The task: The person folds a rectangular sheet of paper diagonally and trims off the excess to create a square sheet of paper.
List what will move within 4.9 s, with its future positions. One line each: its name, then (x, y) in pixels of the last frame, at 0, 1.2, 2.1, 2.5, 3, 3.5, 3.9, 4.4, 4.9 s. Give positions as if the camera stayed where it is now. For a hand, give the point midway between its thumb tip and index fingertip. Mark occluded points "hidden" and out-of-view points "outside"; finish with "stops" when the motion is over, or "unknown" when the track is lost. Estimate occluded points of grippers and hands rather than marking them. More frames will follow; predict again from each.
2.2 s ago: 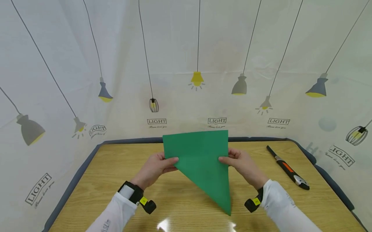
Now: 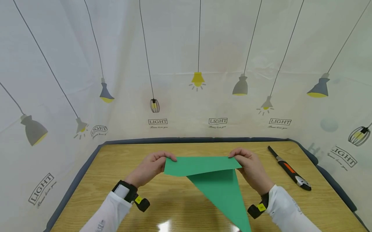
green sheet of paper: (210, 175) (204, 179) (202, 173) (202, 168) (203, 169) (201, 169) (195, 170) (194, 172) (192, 172)
left hand: (174, 158) (178, 157) (179, 155) (176, 153) (176, 156) (183, 157) (194, 158) (197, 160) (199, 159)
right hand: (228, 154) (220, 158) (220, 158) (220, 153) (219, 152) (215, 154) (209, 155) (206, 156) (207, 163)

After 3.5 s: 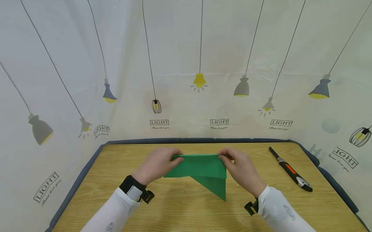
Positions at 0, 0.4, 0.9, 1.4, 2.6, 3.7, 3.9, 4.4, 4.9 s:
green sheet of paper: (202, 169) (197, 170) (195, 172) (194, 172) (193, 174) (193, 176) (193, 176) (194, 174) (195, 174)
left hand: (185, 158) (195, 158) (198, 160) (201, 159) (202, 160) (200, 162) (199, 163) (196, 161) (193, 161)
right hand: (217, 154) (210, 155) (207, 156) (208, 163) (206, 161) (209, 166) (209, 166) (211, 165) (213, 165)

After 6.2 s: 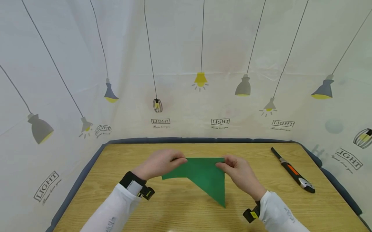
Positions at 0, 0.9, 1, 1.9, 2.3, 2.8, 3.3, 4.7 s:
green sheet of paper: (202, 173) (203, 169) (203, 169) (207, 166) (207, 169) (190, 173) stops
left hand: (183, 162) (177, 159) (177, 159) (172, 157) (174, 156) (196, 156) (198, 159) (190, 160)
right hand: (220, 165) (223, 161) (222, 161) (226, 160) (228, 162) (208, 164) (202, 158) (205, 166)

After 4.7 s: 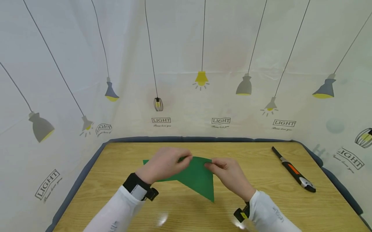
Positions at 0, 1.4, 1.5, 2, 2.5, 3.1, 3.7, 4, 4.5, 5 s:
green sheet of paper: (191, 173) (199, 173) (200, 171) (203, 170) (206, 169) (209, 169) (209, 173) (209, 177) (207, 184) (202, 187)
left hand: (191, 159) (185, 160) (183, 161) (177, 162) (175, 162) (175, 158) (174, 156) (175, 159) (176, 165) (173, 168)
right hand: (206, 165) (209, 156) (211, 155) (216, 154) (221, 153) (224, 152) (225, 154) (225, 157) (223, 165) (223, 168)

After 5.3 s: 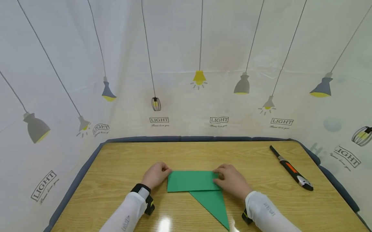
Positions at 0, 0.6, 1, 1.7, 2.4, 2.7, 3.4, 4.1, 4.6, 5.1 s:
green sheet of paper: (201, 187) (202, 188) (202, 188) (201, 188) (199, 189) (195, 191) (194, 194) (196, 193) (200, 188) (200, 188)
left hand: (172, 168) (187, 178) (188, 182) (188, 184) (189, 184) (189, 181) (194, 179) (195, 189) (195, 193) (196, 192)
right hand: (212, 173) (212, 177) (211, 181) (206, 191) (206, 190) (204, 194) (201, 187) (203, 186) (209, 182) (211, 179)

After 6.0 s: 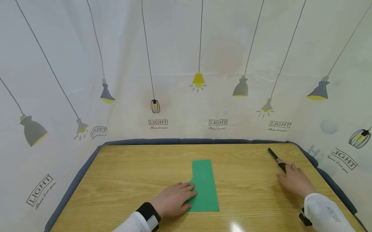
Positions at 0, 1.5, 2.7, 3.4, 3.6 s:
green sheet of paper: (200, 191) (200, 191) (191, 185) stops
black and orange utility knife: hidden (241, 187) (233, 193) (225, 209) (228, 202)

